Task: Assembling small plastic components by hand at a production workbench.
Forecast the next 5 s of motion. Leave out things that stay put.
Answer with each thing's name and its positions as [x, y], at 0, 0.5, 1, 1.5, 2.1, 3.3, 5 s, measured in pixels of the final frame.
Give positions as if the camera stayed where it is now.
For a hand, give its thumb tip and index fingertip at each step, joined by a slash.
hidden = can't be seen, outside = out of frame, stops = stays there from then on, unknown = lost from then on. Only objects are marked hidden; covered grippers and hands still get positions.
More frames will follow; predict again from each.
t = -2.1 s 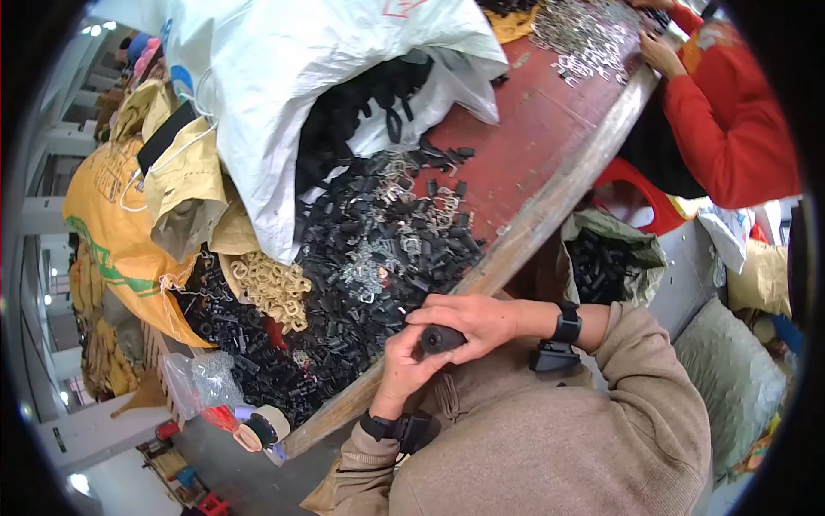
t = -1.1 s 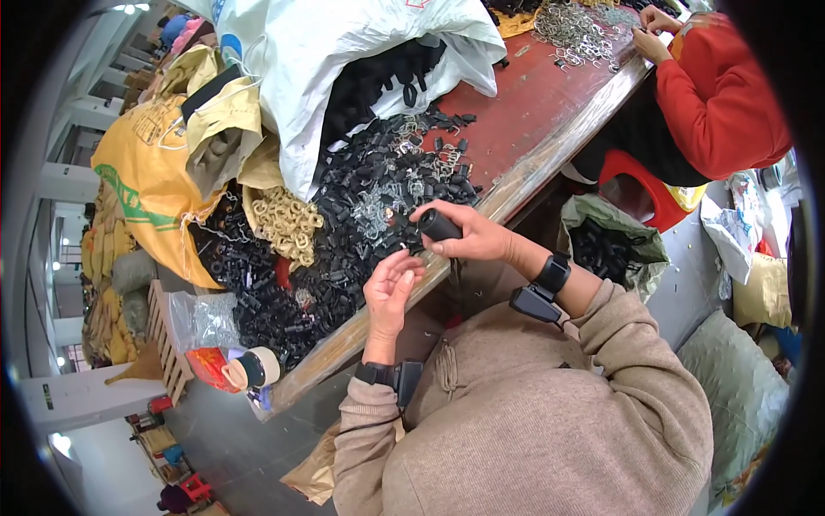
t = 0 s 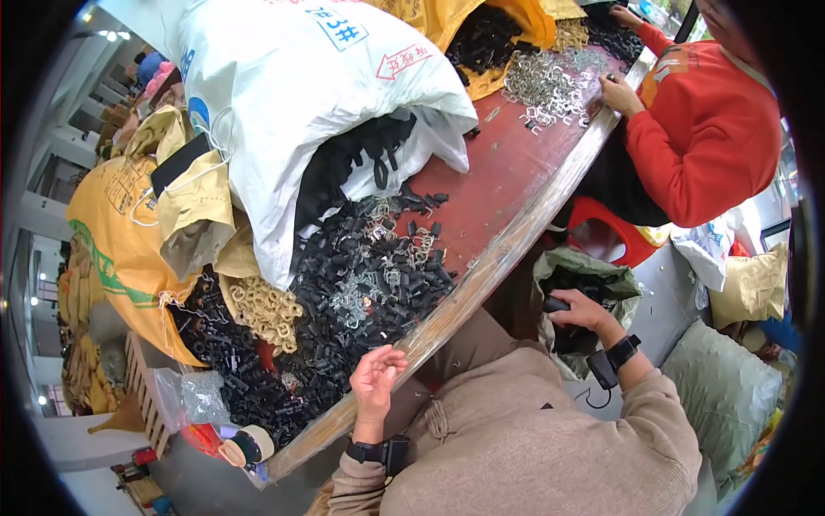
left hand: [393, 369]/[388, 345] [393, 360]/[388, 338] [390, 366]/[384, 345] [347, 363]/[346, 345] [246, 248]/[219, 225] [309, 355]/[299, 342] [287, 368]/[272, 355]
right hand: [552, 323]/[548, 312] [584, 311]/[591, 304] [564, 322]/[566, 317] [552, 314]/[552, 312] [534, 315]/[532, 305] [505, 328]/[499, 317] [442, 384]/[423, 367]

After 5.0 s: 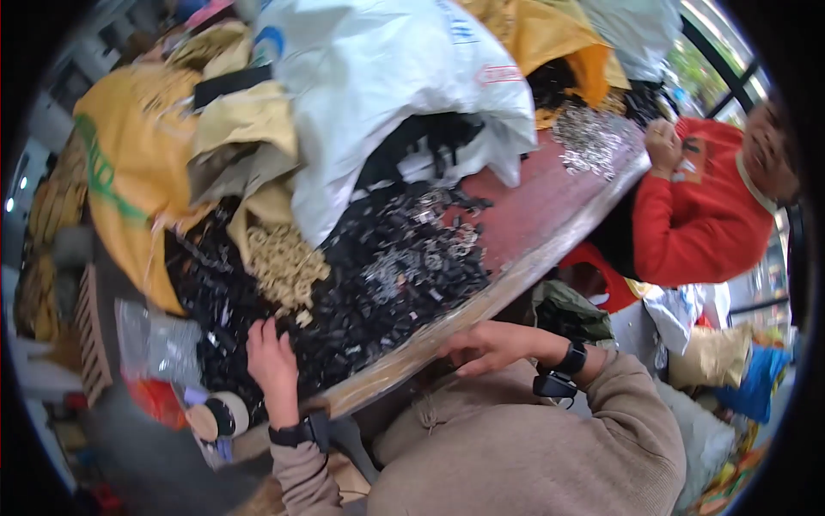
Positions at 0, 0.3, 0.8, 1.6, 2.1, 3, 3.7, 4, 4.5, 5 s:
small black plastic core piece: hidden [287, 338] [349, 357] [350, 364] [363, 338] [377, 353] [387, 334] [401, 335] [404, 343] [408, 335]
left hand: [282, 341]/[268, 323] [287, 339]/[289, 330] [357, 368]/[350, 346] [370, 365]/[362, 355] [379, 331]/[374, 323] [394, 341]/[386, 338] [384, 334]/[388, 317] [390, 336]/[397, 323] [400, 348]/[411, 337] [404, 342]/[414, 330]
right hand: [461, 375]/[441, 357] [456, 362]/[440, 345] [410, 303]/[402, 294] [397, 303]/[395, 296] [398, 324]/[397, 321] [398, 336]/[398, 341] [407, 327]/[411, 331] [414, 334]/[415, 329] [416, 351]/[419, 346] [419, 339]/[424, 335]

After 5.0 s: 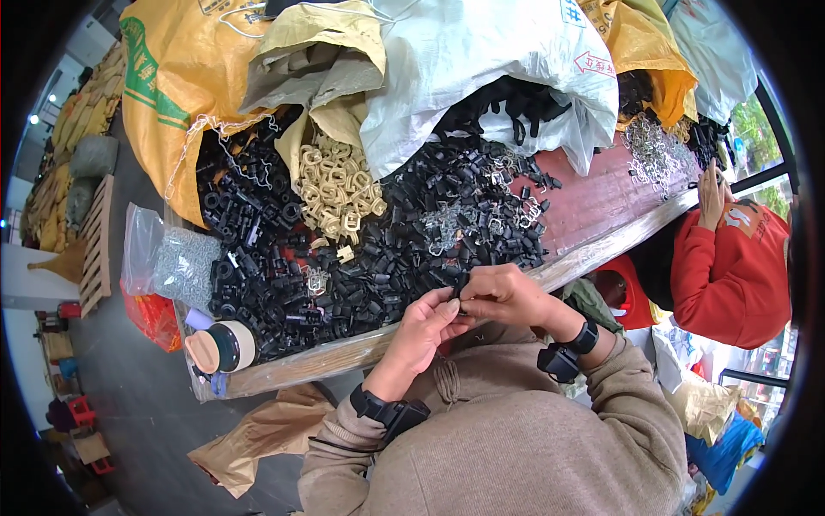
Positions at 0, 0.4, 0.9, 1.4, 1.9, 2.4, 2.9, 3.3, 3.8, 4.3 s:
small black plastic core piece: [459, 294] [459, 292] [450, 287] [439, 275] [447, 284] [455, 287] [452, 297] [353, 249] [416, 281] [433, 287]
beige plastic ring clip: hidden hidden hidden hidden hidden hidden hidden [355, 230] [423, 268] [453, 276]
small metal wire clip: hidden hidden [494, 225] [456, 273] [467, 284] [459, 293] hidden hidden hidden hidden
left hand: [453, 301]/[463, 291] [452, 300]/[461, 290] [442, 297]/[449, 283] [431, 285]/[437, 267] [436, 292]/[444, 277] [445, 293]/[454, 284] [443, 310]/[451, 296] [359, 258]/[342, 242] [416, 297]/[402, 266] [432, 305]/[435, 282]
right hand: [471, 302]/[477, 298] [498, 225]/[499, 217] [491, 227]/[496, 232] [462, 271]/[465, 275] [477, 276]/[477, 280] [469, 295]/[468, 290] [464, 311]/[465, 299] [450, 308]/[450, 293] [446, 289]/[441, 283] [465, 275]/[460, 280]

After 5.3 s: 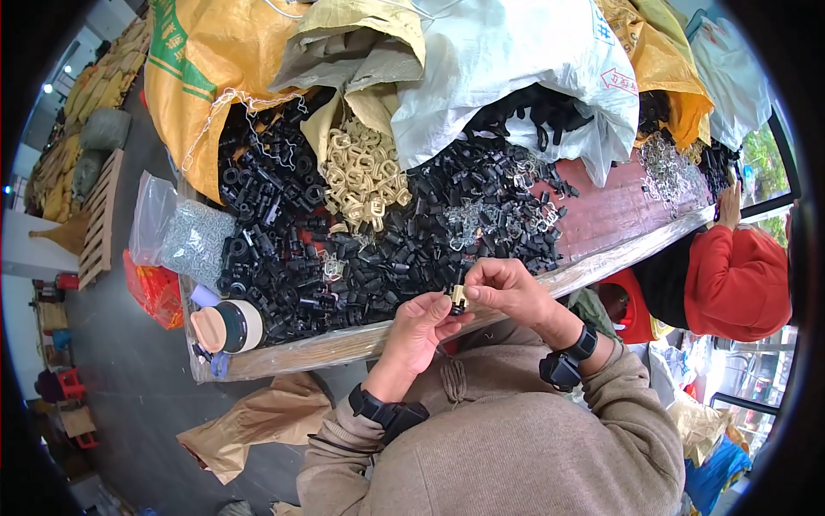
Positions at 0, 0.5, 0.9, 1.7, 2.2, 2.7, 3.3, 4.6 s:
small black plastic core piece: [456, 302] [459, 307] [460, 307] [461, 307] [453, 303] [438, 290] [444, 282] [441, 290]
right hand: [470, 291]/[469, 295] [471, 288]/[473, 292] [471, 282]/[473, 287] [476, 291]/[477, 295] [465, 269]/[470, 259] [463, 237]/[465, 223] [473, 257]/[465, 244] [473, 139]/[471, 127]

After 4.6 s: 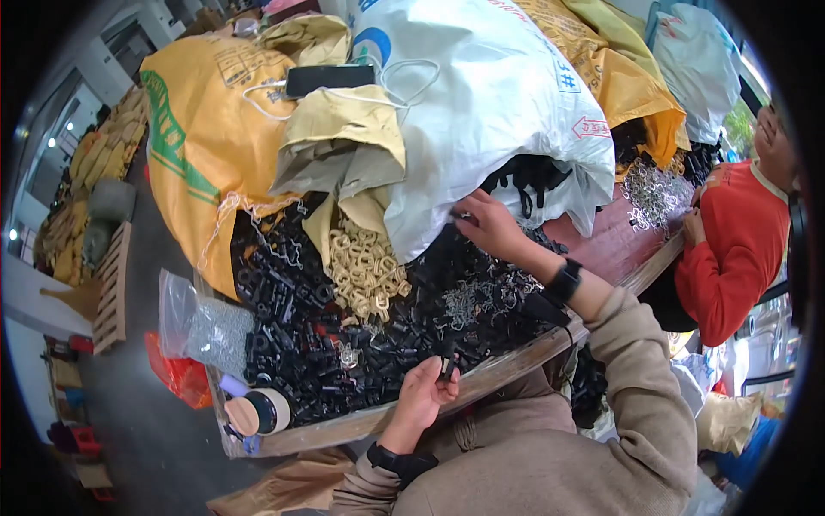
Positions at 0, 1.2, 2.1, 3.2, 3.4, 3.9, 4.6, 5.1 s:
small black plastic core piece: [447, 365] [468, 359] [464, 384] [469, 385] [468, 406] hidden hidden hidden
black cylindrical handle with strap: hidden [516, 339] [492, 382] [493, 385] [492, 405] [488, 403] [510, 375] [491, 376]
left hand: [433, 359]/[451, 367] [452, 364]/[457, 347] [466, 380]/[469, 370] [442, 356]/[449, 346] [438, 344]/[455, 333] [456, 343]/[482, 335] [500, 378]/[494, 349] [482, 361]/[478, 352]
right hand: [460, 221]/[456, 209] [521, 355]/[515, 322] [491, 397]/[476, 367] [514, 408]/[456, 369] [520, 427]/[455, 388] [503, 426]/[462, 394] [519, 324]/[476, 362] [503, 357]/[480, 379]

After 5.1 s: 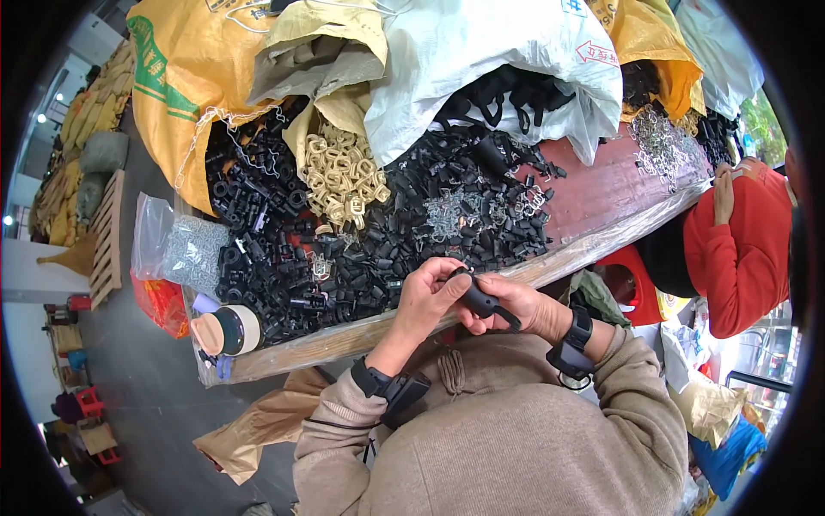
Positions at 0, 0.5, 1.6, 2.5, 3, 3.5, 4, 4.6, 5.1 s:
black cylindrical handle with strap: [473, 297] [518, 317] [595, 331] hidden hidden hidden hidden hidden hidden
small black plastic core piece: hidden hidden hidden [288, 222] [353, 271] [365, 284] [361, 295] [370, 290] [368, 286]
tan paper sack of beige clips: [320, 52] [320, 52] [320, 52] [320, 52] [320, 52] [320, 52] [337, 33] [336, 61] [339, 65]
left hand: [464, 279]/[461, 270] [472, 301]/[474, 289] [439, 282]/[442, 276] [297, 221]/[286, 207] [352, 277]/[350, 254] [367, 288]/[368, 267] [365, 297]/[366, 278] [374, 292]/[372, 270] [375, 288]/[376, 272]
right hand: [488, 276]/[461, 300] [517, 340]/[506, 309] [601, 327]/[598, 331] [526, 322]/[517, 306] [453, 240]/[446, 225] [337, 132]/[316, 106] [370, 47]/[367, 9] [295, 54]/[296, 51] [310, 27]/[309, 22]

